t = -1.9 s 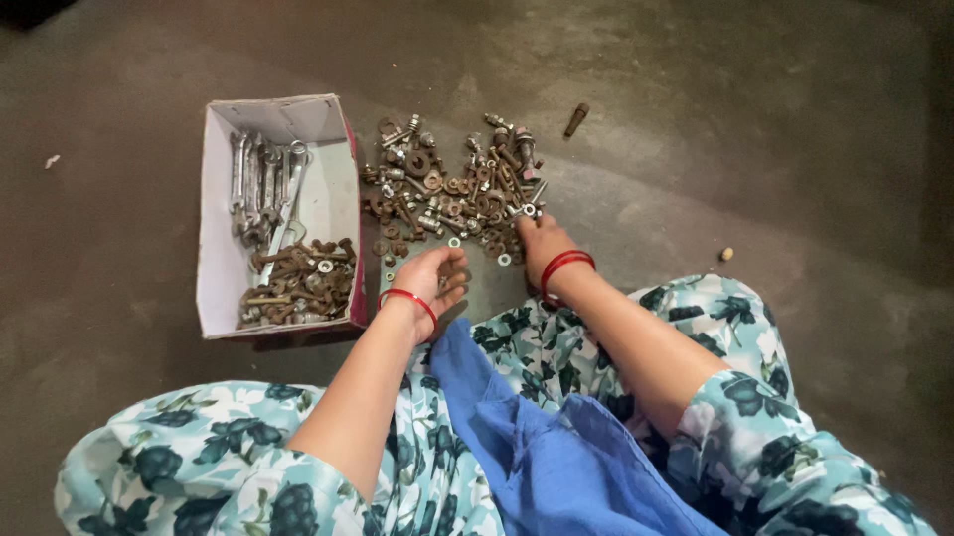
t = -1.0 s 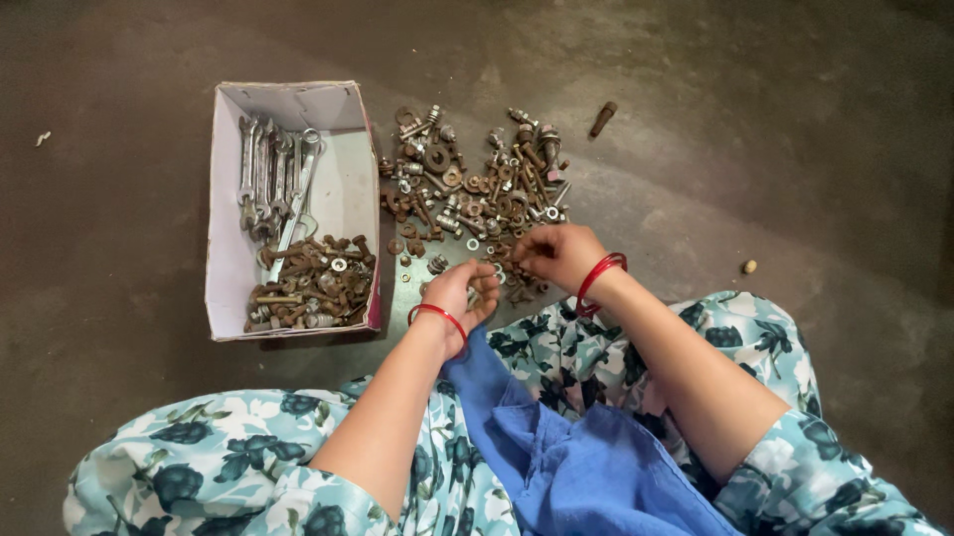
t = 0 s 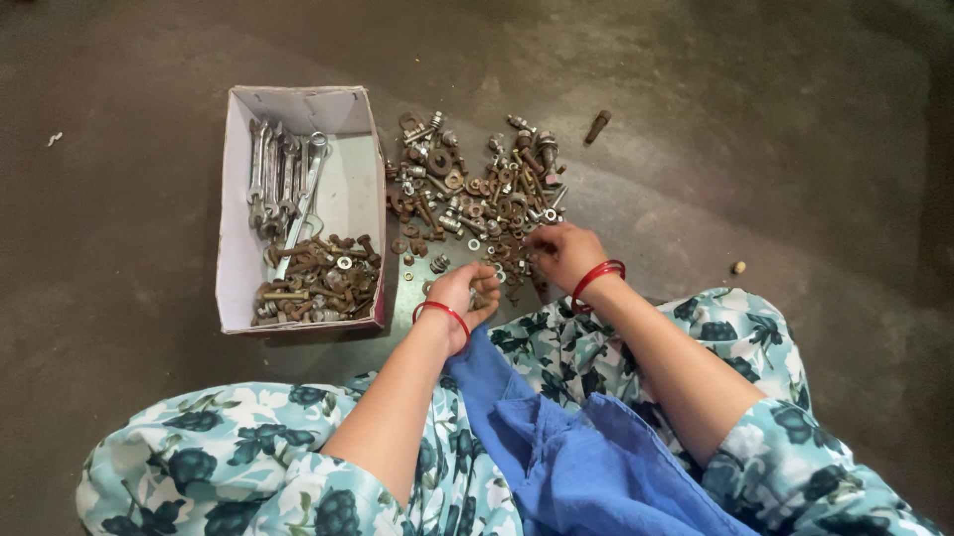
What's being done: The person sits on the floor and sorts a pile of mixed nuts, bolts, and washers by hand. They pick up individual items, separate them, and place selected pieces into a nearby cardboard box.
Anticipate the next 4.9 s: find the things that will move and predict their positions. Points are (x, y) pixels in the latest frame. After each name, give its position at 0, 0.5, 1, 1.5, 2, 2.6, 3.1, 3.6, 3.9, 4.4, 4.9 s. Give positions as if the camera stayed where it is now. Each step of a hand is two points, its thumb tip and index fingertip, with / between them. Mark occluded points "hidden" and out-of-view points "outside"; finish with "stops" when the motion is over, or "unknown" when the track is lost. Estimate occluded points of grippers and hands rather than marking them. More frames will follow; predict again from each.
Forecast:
right hand: (542, 257)/(529, 241) (538, 247)/(521, 237) (529, 262)/(515, 247) (532, 260)/(526, 245) (532, 261)/(523, 244) (526, 267)/(533, 261) (524, 259)/(517, 250) (515, 268)/(513, 259) (516, 275)/(508, 264) (523, 292)/(514, 278) (523, 275)/(514, 263)

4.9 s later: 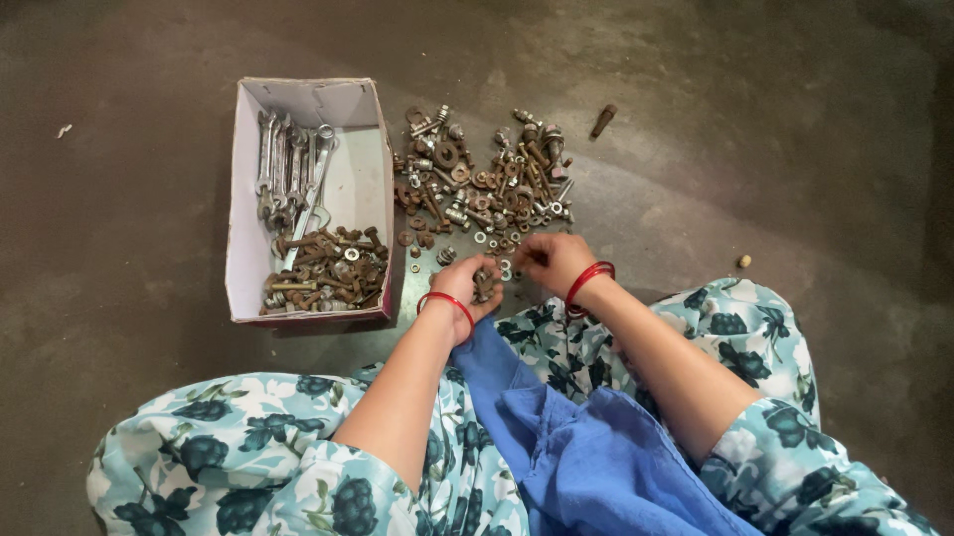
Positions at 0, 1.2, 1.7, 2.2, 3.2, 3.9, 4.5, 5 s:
left hand: (480, 256)/(491, 262) (479, 258)/(490, 264) (483, 257)/(492, 260) (442, 221)/(454, 208) (420, 214)/(436, 211) (463, 246)/(476, 248) (470, 256)/(491, 264) (470, 256)/(488, 263)
right hand: (528, 269)/(519, 258) (523, 304)/(520, 283) (517, 265)/(506, 267) (480, 240)/(455, 248) (512, 239)/(497, 229) (544, 268)/(552, 257) (541, 249)/(535, 240) (537, 255)/(542, 249)

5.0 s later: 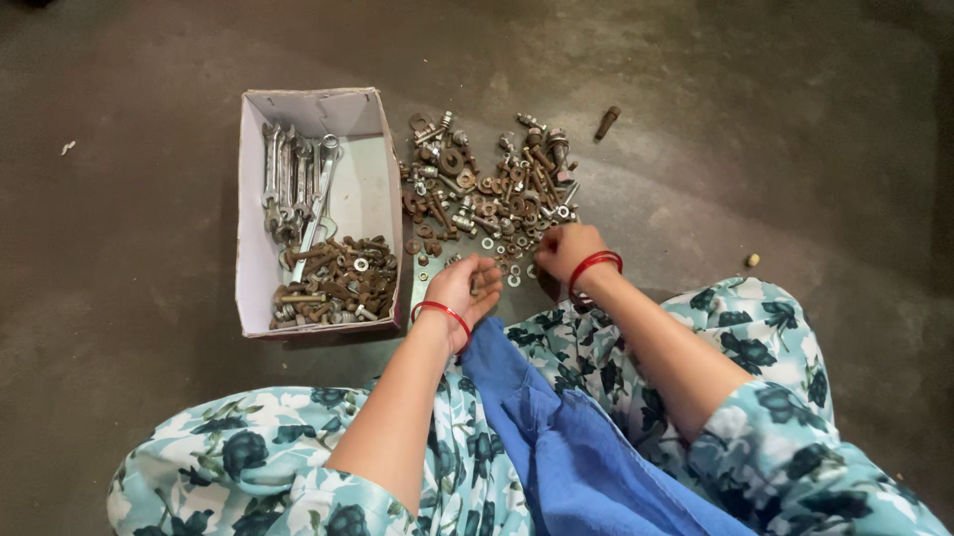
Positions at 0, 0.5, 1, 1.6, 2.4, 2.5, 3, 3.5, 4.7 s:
right hand: (538, 255)/(543, 249) (552, 264)/(552, 253) (522, 267)/(515, 255) (547, 282)/(550, 273) (533, 273)/(533, 259) (534, 275)/(533, 262) (504, 275)/(498, 259) (521, 277)/(520, 259) (508, 271)/(509, 260)

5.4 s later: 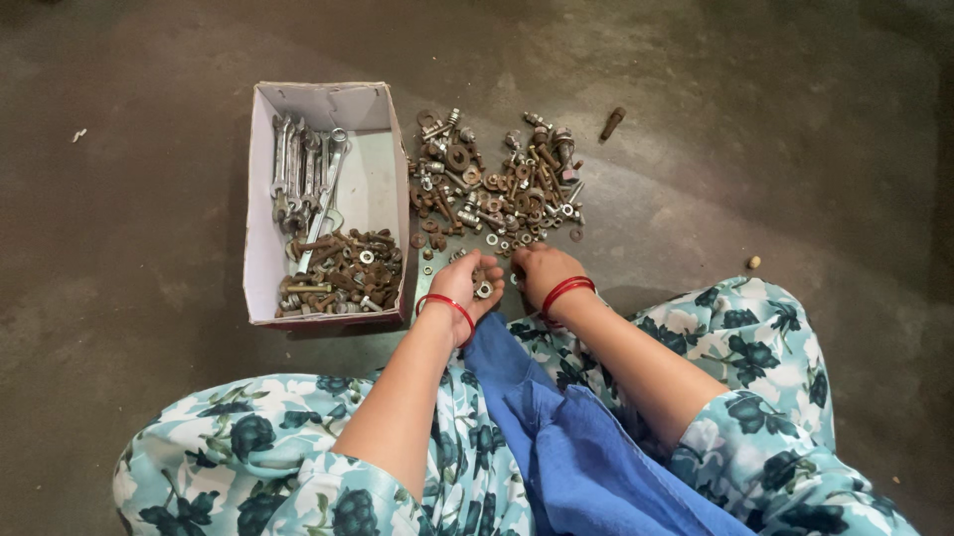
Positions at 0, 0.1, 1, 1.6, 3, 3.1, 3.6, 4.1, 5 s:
handful of mixed nuts and washers: (483, 284) (482, 284) (482, 285) (481, 285) (482, 287) (481, 287) (480, 283) (467, 261) (411, 250)
left hand: (474, 252)/(490, 263) (473, 252)/(490, 262) (474, 256)/(490, 263) (472, 256)/(488, 264) (474, 256)/(489, 265) (474, 257)/(489, 266) (470, 254)/(487, 259) (452, 226)/(470, 237) (396, 230)/(401, 219)
right hand: (521, 281)/(520, 269) (520, 283)/(522, 269) (526, 263)/(523, 244) (517, 269)/(519, 253) (513, 269)/(507, 247) (513, 268)/(513, 255) (501, 276)/(486, 256) (507, 247)/(495, 233) (478, 273)/(450, 251)

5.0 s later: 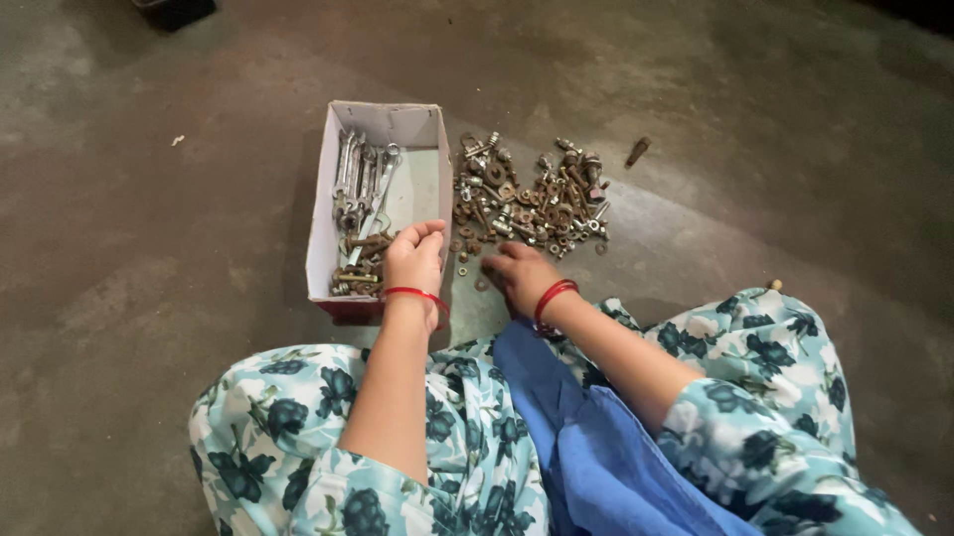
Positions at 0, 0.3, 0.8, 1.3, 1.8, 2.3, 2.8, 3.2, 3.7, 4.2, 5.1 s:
left hand: (439, 235)/(443, 226) (425, 232)/(430, 223) (420, 222)/(432, 220) (424, 223)/(430, 219) (420, 226)/(432, 223) stops
right hand: (510, 281)/(485, 259) (498, 268)/(489, 250) (487, 252)/(472, 235) (503, 249)/(500, 237) (486, 253)/(473, 242) (487, 240)/(483, 228) (479, 255)/(469, 240) (483, 268)/(485, 261) (468, 242)/(468, 225) (476, 291)/(472, 285) (489, 294)/(496, 279)

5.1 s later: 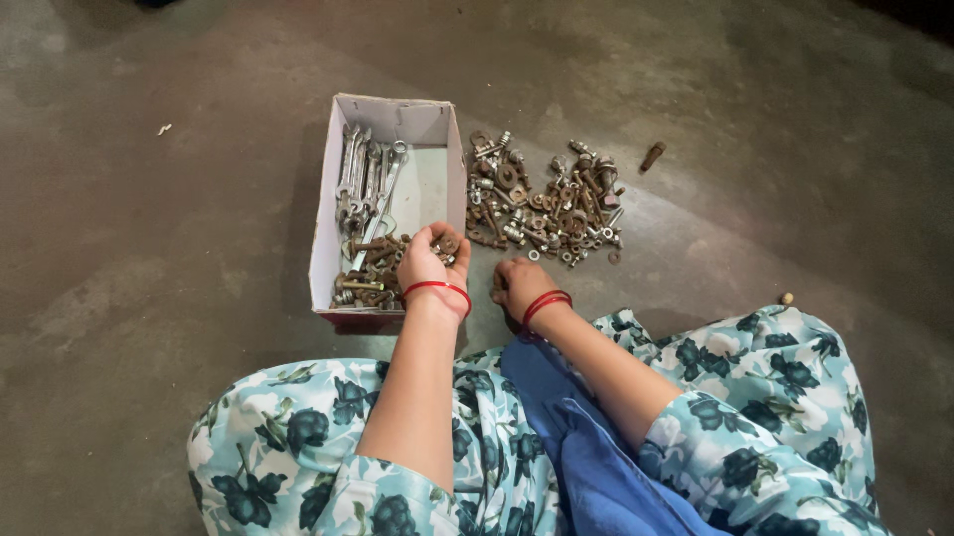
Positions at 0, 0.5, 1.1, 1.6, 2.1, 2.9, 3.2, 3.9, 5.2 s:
handful of mixed nuts and washers: (444, 249) (475, 250) hidden hidden hidden hidden hidden hidden hidden
few steel washers: hidden hidden hidden hidden hidden (516, 265) (512, 270) (514, 270) (533, 292)
left hand: (425, 230)/(436, 227) (452, 220)/(473, 216) (437, 214)/(453, 210) (524, 221)/(537, 217) (517, 231)/(531, 228) (510, 244)/(513, 242) (513, 257)/(516, 238) (517, 260)/(517, 240) (533, 267)/(535, 261)
right hand: (496, 298)/(502, 283) (501, 239)/(475, 243) (450, 236)/(425, 231) (611, 248)/(601, 229) (580, 234)/(592, 219) (542, 247)/(538, 233) (542, 246)/(550, 241) (585, 209)/(581, 202) (620, 250)/(610, 238)

